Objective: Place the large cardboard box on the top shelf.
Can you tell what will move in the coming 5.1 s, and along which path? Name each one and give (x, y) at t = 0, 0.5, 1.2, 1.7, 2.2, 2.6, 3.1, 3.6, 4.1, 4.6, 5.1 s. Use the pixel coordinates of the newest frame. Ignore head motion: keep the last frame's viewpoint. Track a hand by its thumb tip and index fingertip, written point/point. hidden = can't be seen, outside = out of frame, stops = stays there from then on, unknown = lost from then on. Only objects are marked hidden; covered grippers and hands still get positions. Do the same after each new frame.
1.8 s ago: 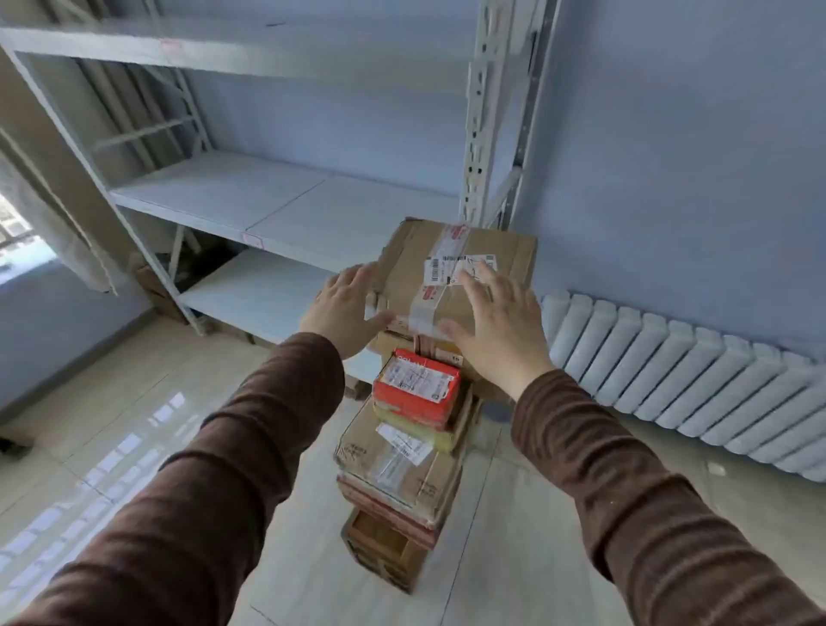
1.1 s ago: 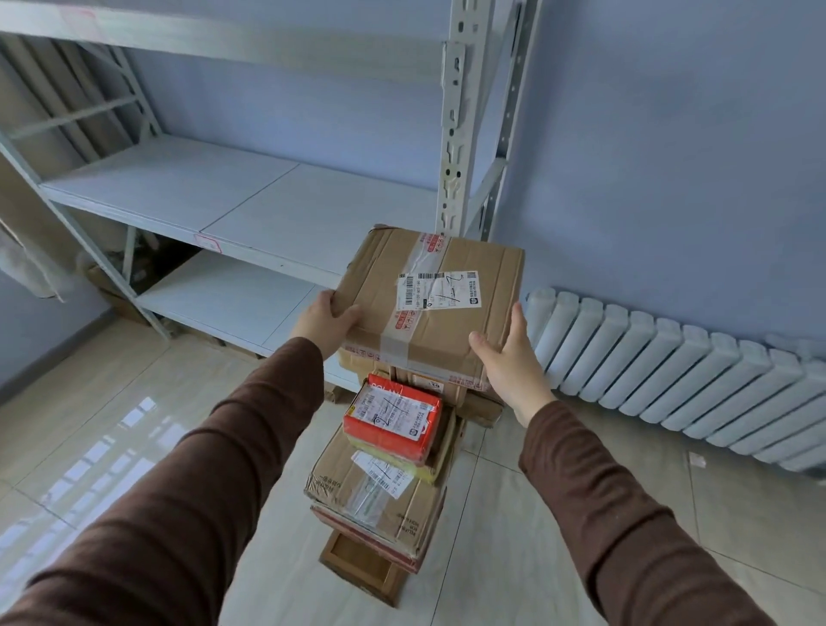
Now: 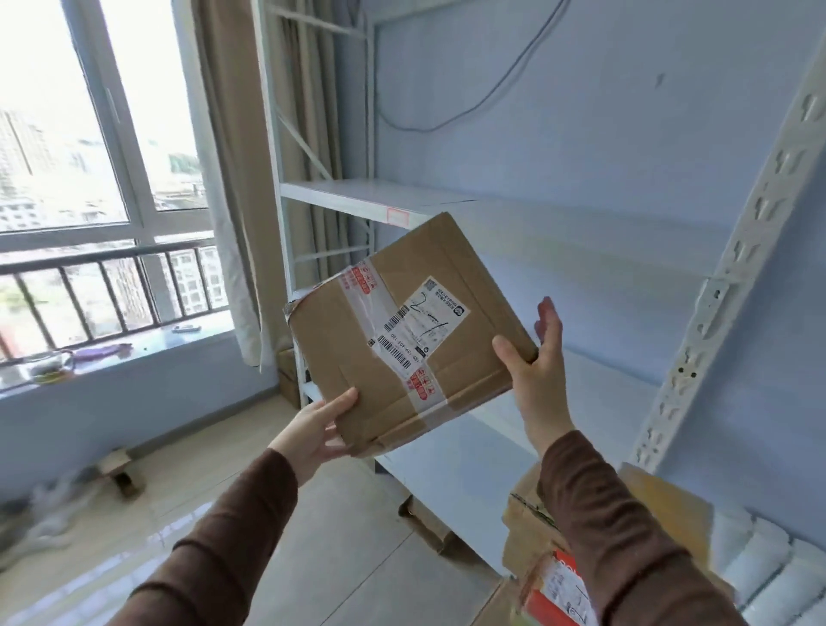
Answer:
large flat cardboard box: (410, 336) (218, 285) outside outside hidden hidden hidden hidden hidden hidden hidden
left hand: (364, 392)/(363, 394) (211, 352)/(225, 354) outside unknown
right hand: (498, 336)/(541, 298) (215, 348)/(271, 342) outside/(14, 337) outside unknown

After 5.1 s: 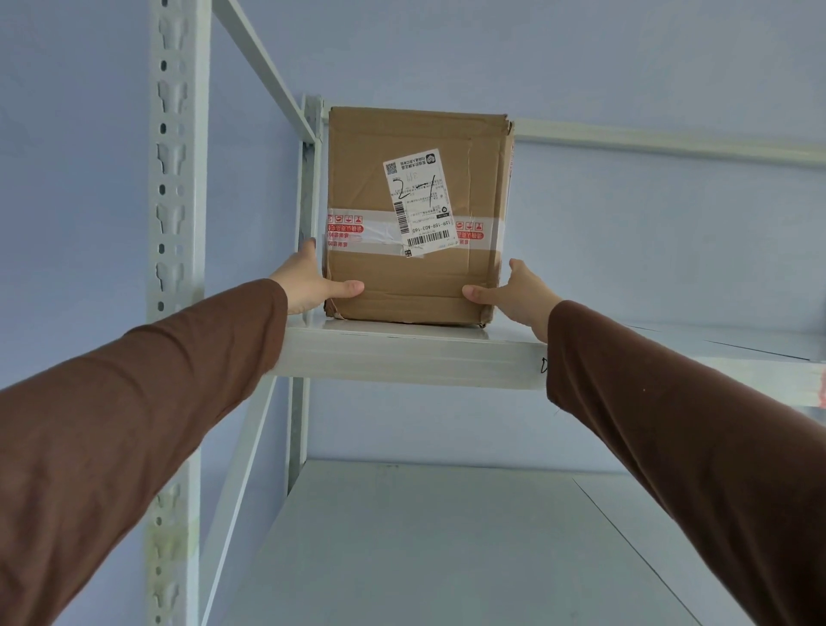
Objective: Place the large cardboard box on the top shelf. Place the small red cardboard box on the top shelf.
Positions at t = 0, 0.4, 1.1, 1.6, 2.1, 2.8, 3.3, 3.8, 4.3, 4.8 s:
left hand: (368, 283)/(318, 240) (426, 272)/(376, 183) outside unknown
right hand: (463, 286)/(508, 264) (489, 281)/(548, 225) unknown

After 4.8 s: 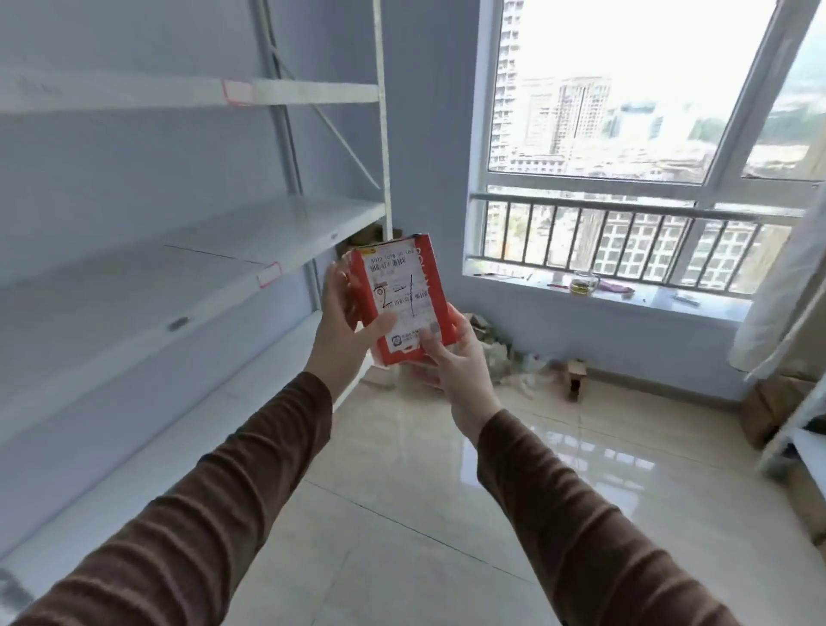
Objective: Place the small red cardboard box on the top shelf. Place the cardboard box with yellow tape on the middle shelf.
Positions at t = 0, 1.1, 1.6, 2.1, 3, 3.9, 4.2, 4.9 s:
small red cardboard box: (401, 298) outside outside outside (31, 2) outside outside hidden
left hand: (392, 307)/(350, 263) (48, 10)/outside (38, 35)/outside (43, 36)/outside (23, 42)/outside (38, 23)/outside (115, 51)/outside (433, 270)/(429, 196)
right hand: (421, 330)/(434, 308) (118, 31)/(104, 20) (91, 41)/(87, 29) (76, 33)/(86, 20) (56, 46)/(63, 30) (76, 32)/(91, 3) (143, 60)/(149, 15) (441, 267)/(475, 213)

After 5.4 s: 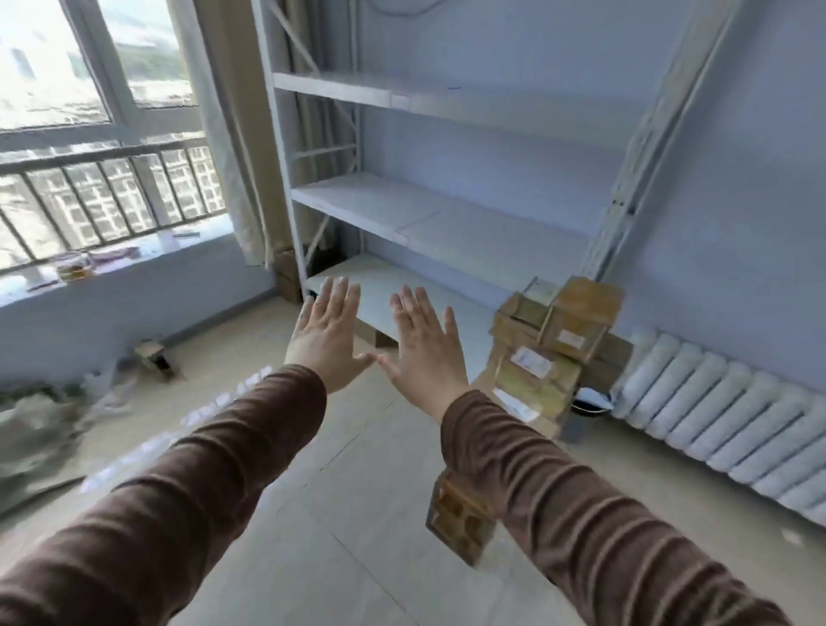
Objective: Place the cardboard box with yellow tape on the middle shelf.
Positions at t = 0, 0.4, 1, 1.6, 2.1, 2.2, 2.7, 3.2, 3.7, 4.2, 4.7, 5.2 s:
cardboard box with yellow tape: (582, 318) (582, 318) (582, 318) (591, 310) (614, 278) (613, 260) (516, 195) (435, 169) (251, 163) outside hidden hidden
left hand: (379, 347)/(350, 276) (517, 354)/(500, 300) (553, 318)/(536, 298) (572, 301)/(560, 299) (601, 285)/(587, 282) (594, 267)/(581, 269) (481, 221)/(484, 227) (401, 196)/(397, 188) (249, 187)/(213, 187) outside unknown
right hand: (374, 345)/(398, 288) (529, 355)/(558, 316) (590, 319)/(617, 317) (611, 316)/(614, 326) (648, 294)/(637, 293) (652, 273)/(644, 267) (542, 205)/(579, 190) (457, 188)/(461, 181) (278, 194)/(286, 179) outside unknown

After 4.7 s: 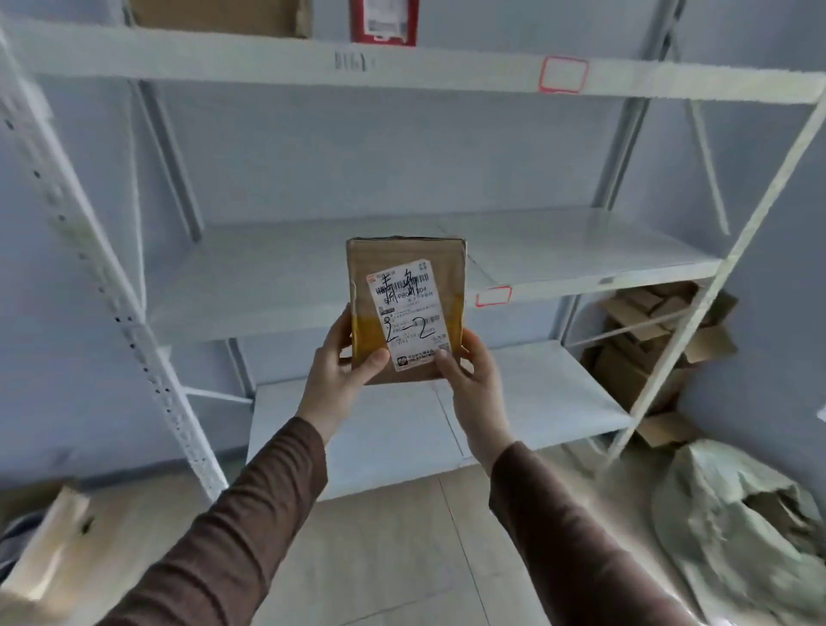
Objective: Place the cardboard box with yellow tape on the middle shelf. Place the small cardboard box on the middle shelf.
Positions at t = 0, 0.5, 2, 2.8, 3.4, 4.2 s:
cardboard box with yellow tape: (407, 307) (226, 273) (234, 236) stops
left hand: (392, 346)/(364, 310) (211, 310)/(188, 279) (227, 275)/(206, 245) (274, 352)/(264, 294) outside unknown
right hand: (440, 351)/(444, 330) (261, 309)/(268, 292) (255, 266)/(265, 259) (282, 349)/(319, 321) unknown

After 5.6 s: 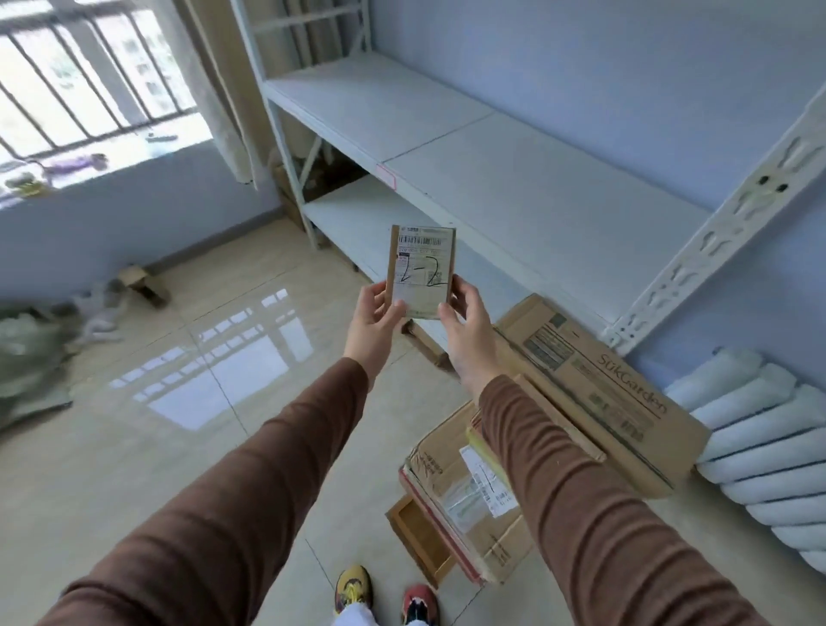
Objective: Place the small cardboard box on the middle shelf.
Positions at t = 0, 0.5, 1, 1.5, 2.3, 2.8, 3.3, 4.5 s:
small brown cardboard box: (421, 271) outside hidden hidden hidden hidden hidden hidden
left hand: (401, 303)/(395, 290) outside unknown
right hand: (441, 303)/(448, 279) outside unknown

